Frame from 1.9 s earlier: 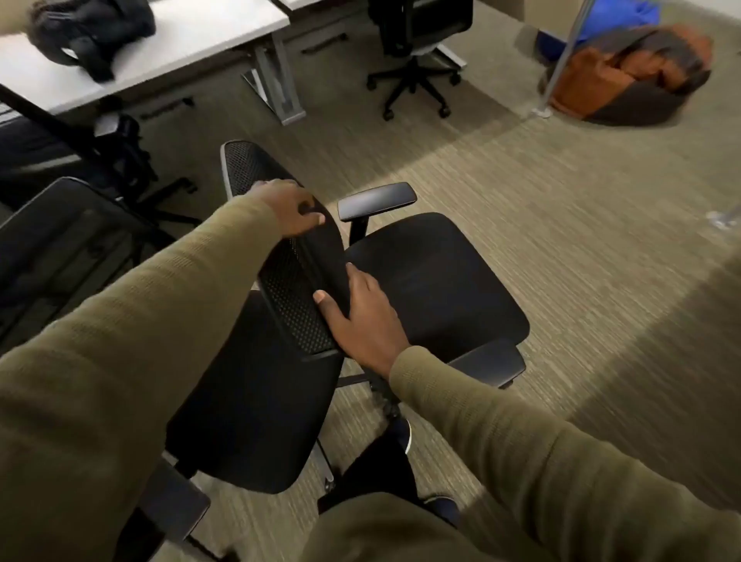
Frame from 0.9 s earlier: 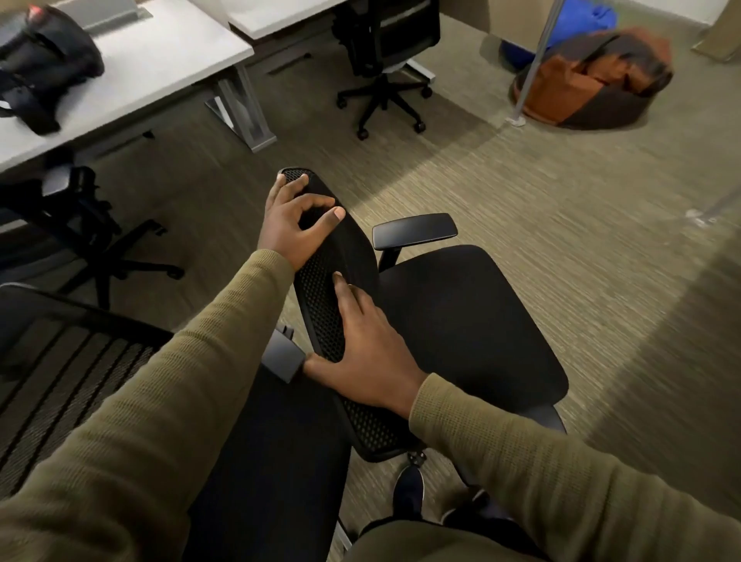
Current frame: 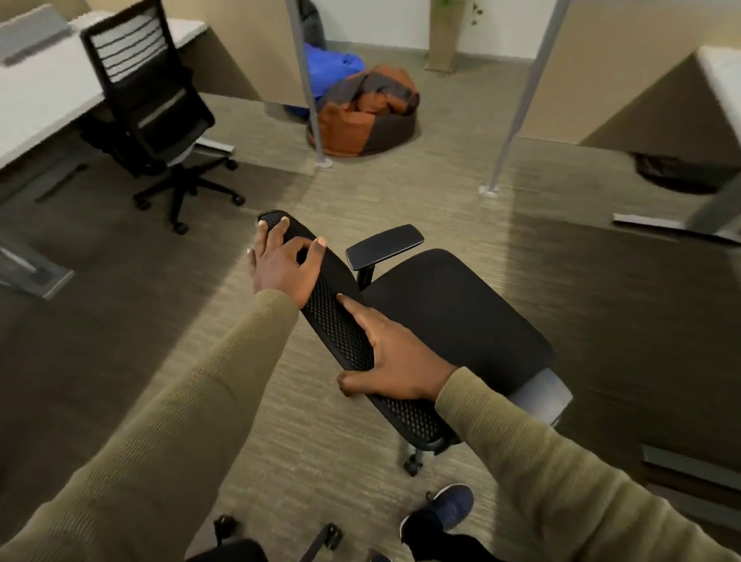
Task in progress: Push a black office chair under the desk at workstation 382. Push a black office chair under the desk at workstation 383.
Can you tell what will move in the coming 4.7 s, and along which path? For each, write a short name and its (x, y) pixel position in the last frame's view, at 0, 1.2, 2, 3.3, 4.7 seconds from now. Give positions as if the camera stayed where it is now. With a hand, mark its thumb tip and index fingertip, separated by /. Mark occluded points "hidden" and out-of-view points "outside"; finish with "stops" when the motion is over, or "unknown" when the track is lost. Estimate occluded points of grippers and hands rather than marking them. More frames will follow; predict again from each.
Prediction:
black mesh-back office chair: (411, 330) (567, 255) (635, 222) (657, 202) (601, 278)
left hand: (322, 237)/(319, 244) (601, 124)/(566, 139) (703, 80)/(666, 95) outside/(716, 60) (457, 195)/(493, 193)
right hand: (341, 374)/(345, 288) (610, 176)/(627, 164) (710, 116)/(727, 115) (733, 91)/outside (447, 205)/(472, 219)

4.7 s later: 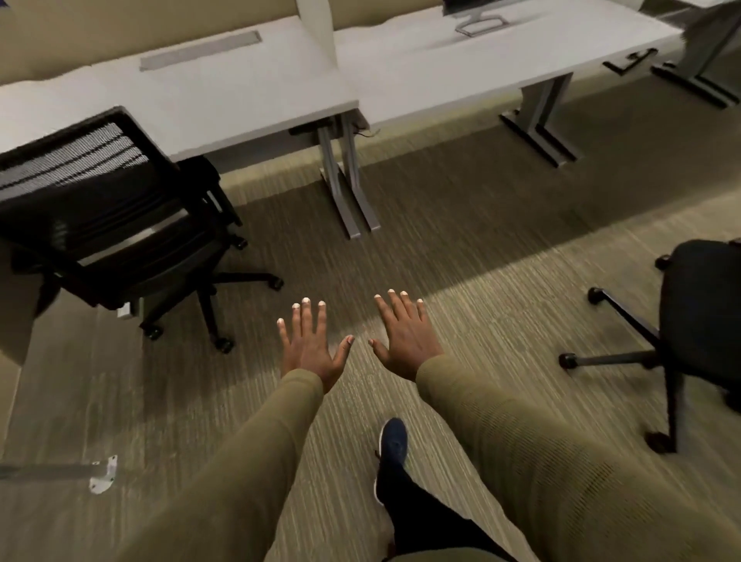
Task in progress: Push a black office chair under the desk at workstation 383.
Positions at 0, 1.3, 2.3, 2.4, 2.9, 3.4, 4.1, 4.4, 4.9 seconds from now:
black mesh-back office chair: (700, 319) (700, 319) (700, 319) (700, 319) outside outside outside outside (739, 272)
left hand: (348, 333)/(317, 302) outside outside outside outside outside outside outside outside
right hand: (370, 337)/(381, 294) outside outside outside outside outside outside outside outside

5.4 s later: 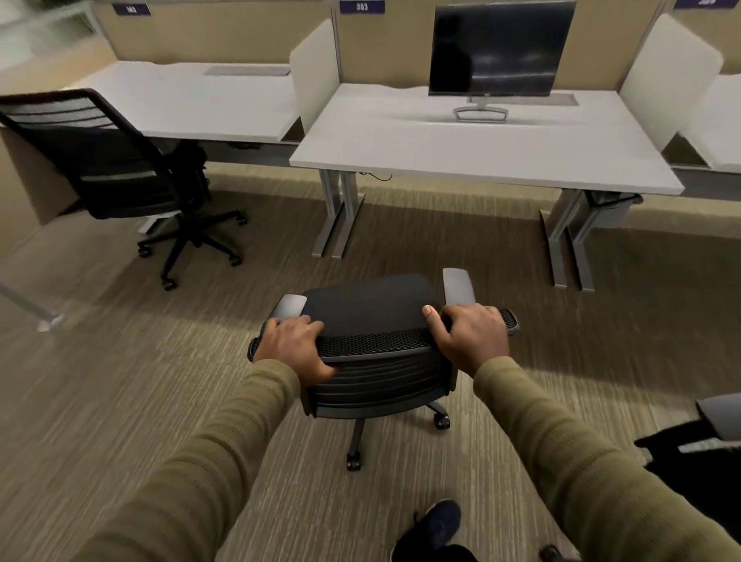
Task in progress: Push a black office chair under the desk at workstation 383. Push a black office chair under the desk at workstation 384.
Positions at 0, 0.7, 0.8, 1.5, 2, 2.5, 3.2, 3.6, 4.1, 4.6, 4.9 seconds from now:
black mesh-back office chair: (376, 353) (373, 280) (378, 268) (399, 233) (399, 233) (396, 214) stops
black mesh-back office chair: (700, 469) (700, 469) (700, 469) (700, 469) (700, 469) (700, 469) (700, 469) (700, 469) (700, 469) (700, 469) outside
left hand: (339, 363)/(321, 339) (352, 240)/(339, 228) (356, 225)/(343, 214) (374, 164)/(365, 155) (370, 158)/(363, 149) (385, 172)/(374, 136) (425, 289)/(414, 248) (439, 344)/(428, 291) (457, 500)/(443, 415) outside outside
right hand: (428, 307)/(445, 331) (425, 204)/(433, 220) (427, 193)/(433, 207) (435, 142)/(437, 150) (431, 134)/(437, 143) (425, 169)/(443, 154) (451, 298)/(477, 272) (456, 361)/(488, 327) (484, 538)/(533, 475) outside outside

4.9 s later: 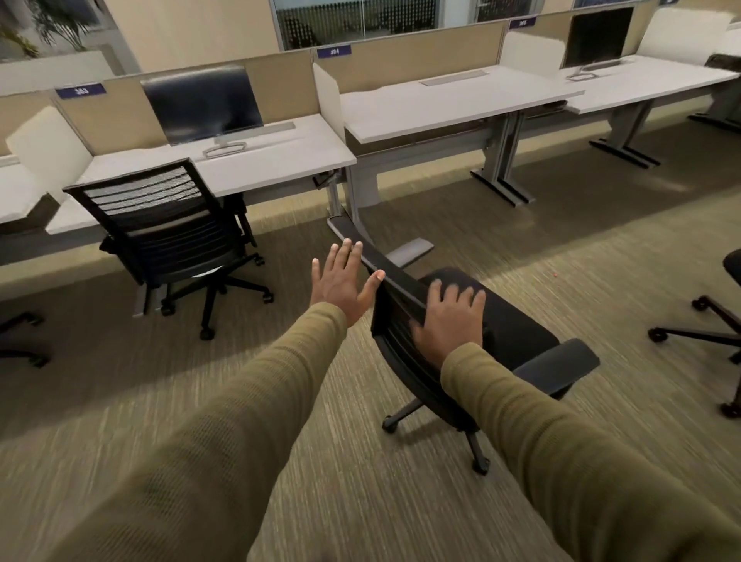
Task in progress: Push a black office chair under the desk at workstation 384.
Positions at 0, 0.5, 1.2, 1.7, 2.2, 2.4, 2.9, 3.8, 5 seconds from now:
black mesh-back office chair: (452, 342) (477, 294) (484, 201) (493, 153) (482, 125) (475, 119) (477, 106) (474, 101) (463, 100)
left hand: (381, 270)/(359, 243) (402, 230)/(381, 221) (453, 164)/(434, 167) (462, 130)/(436, 139) (461, 106)/(437, 116) (460, 105)/(438, 113) (468, 96)/(445, 103) (461, 97)/(436, 102) (395, 131)/(374, 123)
right hand: (416, 317)/(438, 290) (438, 278)/(452, 270) (500, 190)/(506, 179) (516, 143)/(519, 136) (480, 129)/(481, 108) (479, 122)/(479, 102) (483, 109)/(482, 88) (475, 110)/(469, 88) (405, 138)/(399, 114)

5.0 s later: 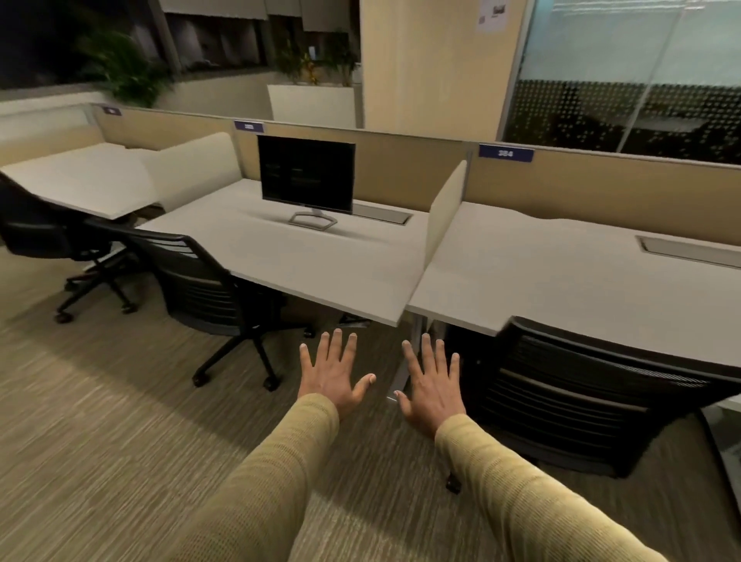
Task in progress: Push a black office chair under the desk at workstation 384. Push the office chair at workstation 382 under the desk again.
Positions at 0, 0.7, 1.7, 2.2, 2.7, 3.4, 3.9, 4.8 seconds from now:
left hand: (366, 371)/(344, 331) (171, 367)/(145, 343) (18, 296)/outside outside outside outside outside outside
right hand: (389, 389)/(405, 338) (199, 374)/(205, 329) (41, 296)/(40, 267) outside outside outside outside outside

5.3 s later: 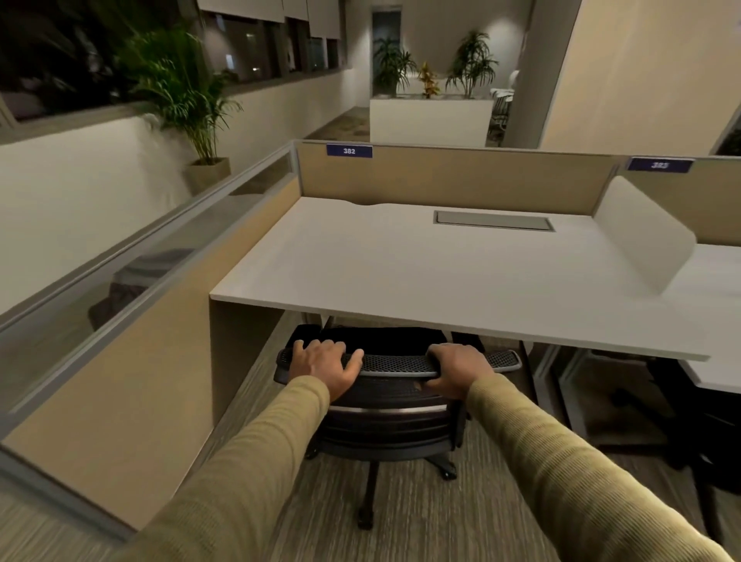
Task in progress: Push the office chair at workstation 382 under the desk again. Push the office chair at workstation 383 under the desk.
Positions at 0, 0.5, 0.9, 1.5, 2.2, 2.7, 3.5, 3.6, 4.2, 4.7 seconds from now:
black mesh-back office chair: (388, 400) (421, 462) (449, 469) (464, 418) (468, 376) (472, 372) (462, 366) stops
black mesh-back office chair: (706, 417) (706, 417) (706, 417) (706, 417) (706, 417) (706, 417) (706, 417) (706, 417) (706, 417) outside
left hand: (359, 348)/(340, 362) (400, 429)/(375, 444) (440, 434)/(413, 448) (459, 363)/(433, 376) (456, 299)/(438, 310) (467, 295)/(447, 307) (602, 379)/(559, 341) (648, 399)/(603, 359) outside outside
right hand: (417, 383)/(427, 364) (509, 480)/(511, 449) (551, 486)/(553, 453) (544, 402)/(545, 376) (531, 334)/(534, 318) (544, 329)/(544, 313) (684, 410)/(692, 365) (737, 429)/outside outside outside

